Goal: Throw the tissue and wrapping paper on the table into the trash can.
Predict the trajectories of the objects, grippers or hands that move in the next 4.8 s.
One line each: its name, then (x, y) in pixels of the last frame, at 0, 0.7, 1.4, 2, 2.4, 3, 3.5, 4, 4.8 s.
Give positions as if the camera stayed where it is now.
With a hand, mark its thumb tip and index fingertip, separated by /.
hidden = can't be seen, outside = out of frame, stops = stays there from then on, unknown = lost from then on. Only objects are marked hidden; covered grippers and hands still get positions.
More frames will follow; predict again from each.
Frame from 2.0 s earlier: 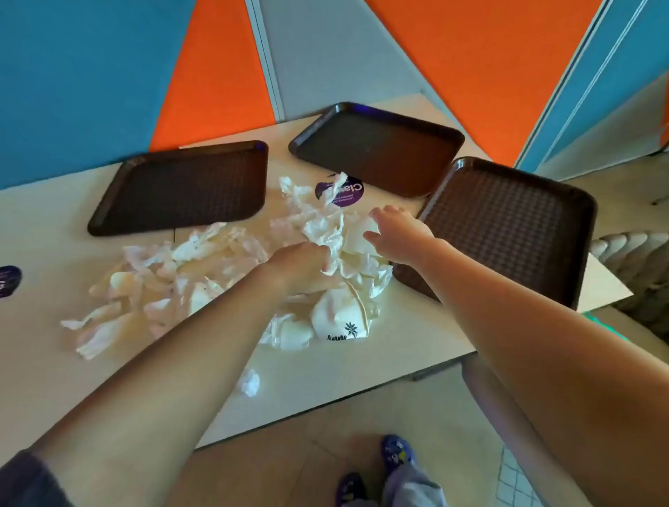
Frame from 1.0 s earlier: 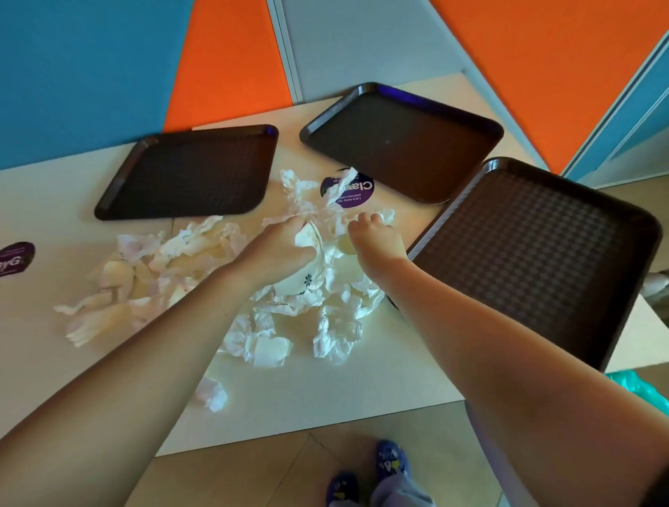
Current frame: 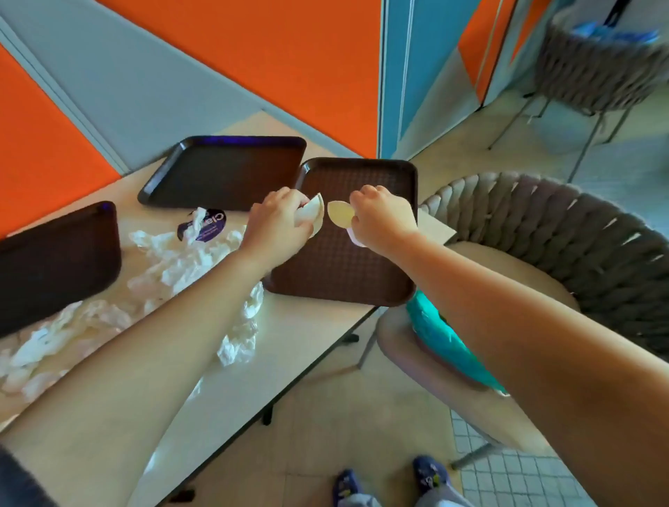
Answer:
crushed paper cup with black logo: (311, 213) (461, 268) (466, 320) stops
crushed white paper cup: (344, 217) (492, 321) (479, 347) (479, 347) (479, 347) (479, 347) (479, 347) (479, 347) hidden
crumpled white wrapping paper: (238, 345) (238, 345) (238, 345) (238, 345) (238, 345) (243, 351) (277, 307) (373, 294) (502, 291)
crumpled white tissue: (251, 301) (251, 301) (251, 301) (251, 301) (251, 301) (245, 313) (285, 271) (420, 260) (495, 327)
twisted white tissue strip: hidden hidden hidden hidden hidden hidden hidden (314, 281) (331, 280)
left hand: (305, 218)/(304, 210) (485, 264)/(477, 254) (462, 255)/(454, 249) (286, 295)/(281, 285) (258, 352)/(258, 329) (241, 351)/(240, 345) (275, 310)/(273, 302) (363, 296)/(370, 287) (490, 295)/(487, 294)
right hand: (357, 208)/(354, 200) (520, 292)/(515, 290) (482, 260)/(476, 256) (325, 276)/(313, 263) (276, 301)/(236, 287) (272, 308)/(262, 316) (314, 268)/(297, 266) (428, 257)/(412, 250) (510, 307)/(505, 302)

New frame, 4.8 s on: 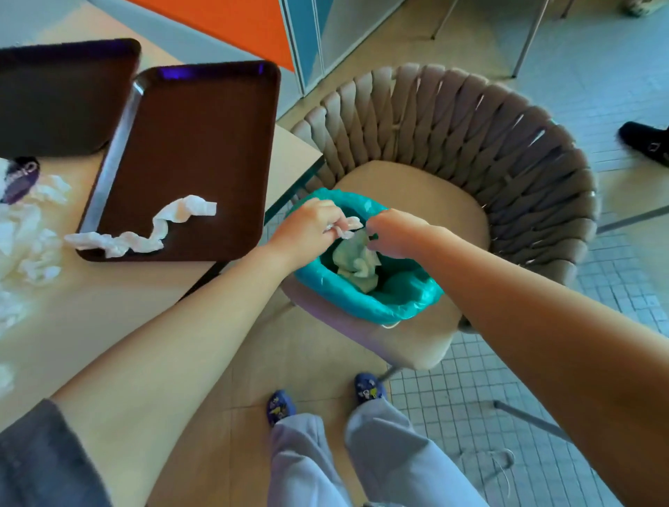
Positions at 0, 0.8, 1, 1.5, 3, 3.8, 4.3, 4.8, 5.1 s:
crumpled white wrapping paper: (346, 226) (363, 279) hidden hidden hidden hidden hidden hidden hidden
twisted white tissue strip: (149, 236) (149, 236) (144, 223) (147, 218) (128, 205) (351, 224) (357, 263) hidden hidden
small white tissue wad: (40, 261) (40, 261) (40, 261) (40, 261) (175, 225) (372, 252) (381, 274) hidden hidden
left hand: (341, 230)/(340, 229) (234, 213)/(245, 197) (167, 228)/(164, 203) (146, 219)/(149, 211) (132, 206)/(138, 194) (341, 233)/(352, 215) (320, 225)/(330, 213) (188, 216)/(192, 206) (86, 214)/(85, 203)
right hand: (370, 240)/(372, 233) (276, 205)/(271, 197) (223, 205)/(219, 197) (155, 251)/(146, 188) (177, 214)/(175, 215) (385, 244)/(378, 232) (350, 228)/(344, 212) (214, 201)/(206, 188) (112, 191)/(105, 177)

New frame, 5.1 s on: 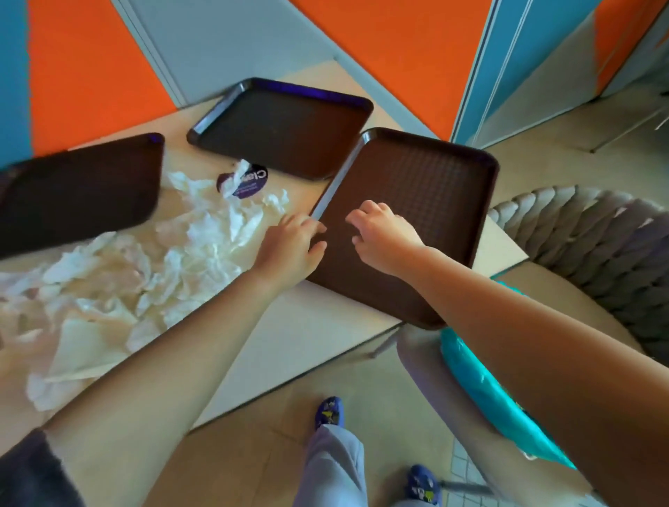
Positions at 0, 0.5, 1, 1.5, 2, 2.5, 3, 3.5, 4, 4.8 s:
long white tissue: hidden (253, 218) (256, 208) (278, 187) (280, 198) (292, 177) (259, 146) (290, 167) (407, 212) (546, 368)
left hand: (323, 239)/(322, 229) (245, 236)/(266, 210) (257, 209)/(256, 212) (266, 199)/(278, 166) (283, 226)/(274, 182) (270, 230)/(251, 230) (247, 129)/(250, 118) (295, 169)/(302, 158) (422, 204)/(419, 199) (499, 337)/(524, 345)
right hand: (356, 231)/(349, 215) (287, 211)/(272, 185) (278, 218)/(272, 208) (300, 203)/(289, 181) (302, 187)/(293, 187) (331, 143)/(332, 133) (301, 169)/(297, 155) (295, 178)/(297, 162) (411, 211)/(413, 197) (545, 377)/(539, 354)

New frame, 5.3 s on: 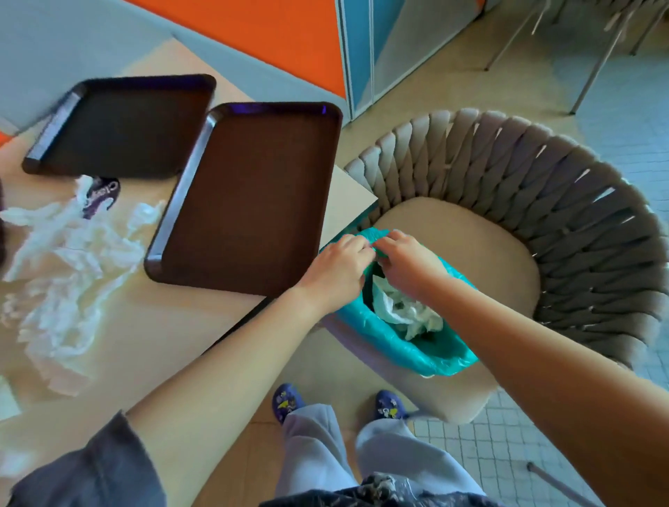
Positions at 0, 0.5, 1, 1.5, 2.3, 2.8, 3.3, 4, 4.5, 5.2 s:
bunch of white tissue strips: (123, 243) (123, 243) (123, 243) (125, 253) (128, 219) (227, 231) (326, 239) (397, 306) (403, 309) (395, 315)
torn white tissue strip: hidden hidden hidden hidden hidden (205, 213) (204, 238) stops
left hand: (356, 268)/(368, 257) (209, 267)/(221, 250) (124, 290)/(125, 265) (113, 280)/(110, 262) (112, 225)/(118, 210) (226, 255)/(228, 241) (335, 265)/(345, 250) (392, 309)/(401, 289) (389, 310)/(384, 311) (368, 244)/(375, 231)
right hand: (382, 258)/(374, 250) (240, 236)/(227, 223) (143, 232)/(124, 205) (139, 232)/(122, 220) (165, 196)/(152, 186) (289, 201)/(277, 207) (384, 221)/(382, 221) (419, 322)/(398, 301) (390, 311)/(393, 287) (370, 258)/(381, 256)

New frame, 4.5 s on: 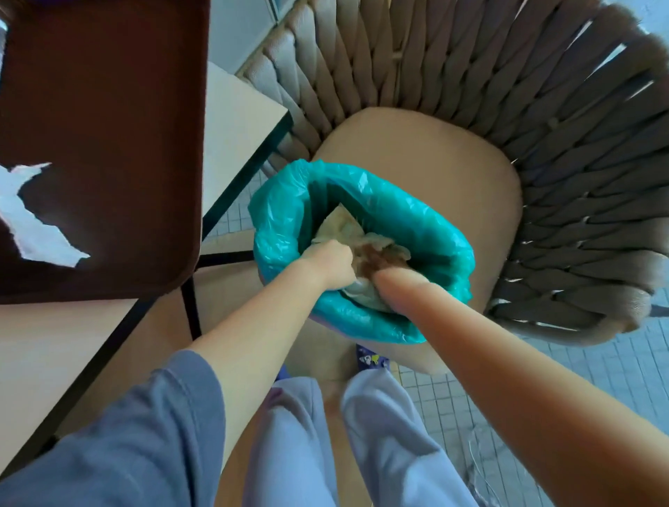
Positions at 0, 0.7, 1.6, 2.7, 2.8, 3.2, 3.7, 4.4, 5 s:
bunch of white tissue strips: (364, 267) (347, 285) hidden hidden hidden hidden hidden hidden hidden
torn white tissue strip: (31, 222) (31, 222) outside (65, 239) (113, 238) (348, 249) (371, 288) hidden hidden
small white tissue scrap: outside outside outside outside (39, 214) (295, 220) (346, 267) hidden hidden
left hand: (347, 270)/(340, 272) (285, 188)/(296, 165) outside outside outside/(2, 196) (273, 232)/(277, 225) (301, 247)/(316, 225) outside outside
right hand: (349, 271)/(349, 238) (297, 209)/(318, 203) (52, 246)/(7, 214) (54, 231)/(72, 220) (103, 232)/(122, 221) (350, 245)/(344, 226) (384, 257)/(362, 238) (36, 309)/(24, 294) outside

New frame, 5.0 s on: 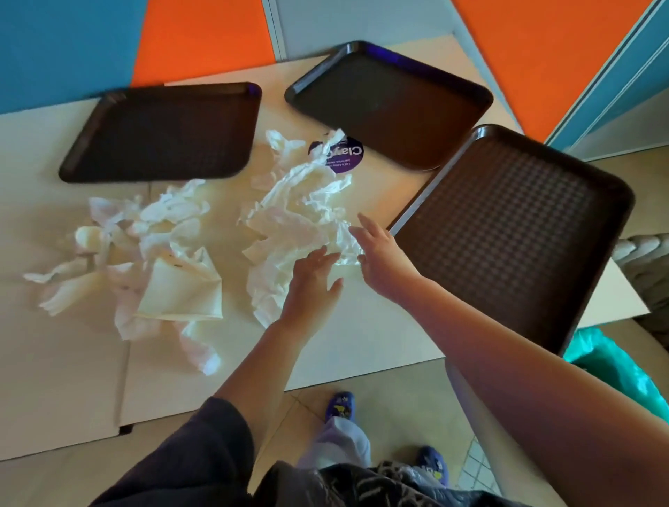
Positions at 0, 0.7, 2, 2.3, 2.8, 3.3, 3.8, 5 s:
long crumpled white wrapper: (272, 284) (312, 275) (461, 265) (586, 304) outside (594, 441) (625, 452) hidden
left hand: (340, 276)/(337, 248) (327, 297)/(337, 295) (445, 234)/(455, 225) (577, 276)/(590, 263) outside (574, 422)/(560, 419) (627, 388)/(637, 366) (304, 218)/(322, 195)
right hand: (367, 255)/(350, 225) (362, 225)/(353, 214) (519, 273)/(509, 251) (619, 330)/(600, 305) outside (601, 482)/(585, 464) (642, 394)/(631, 370) (353, 225)/(346, 196)

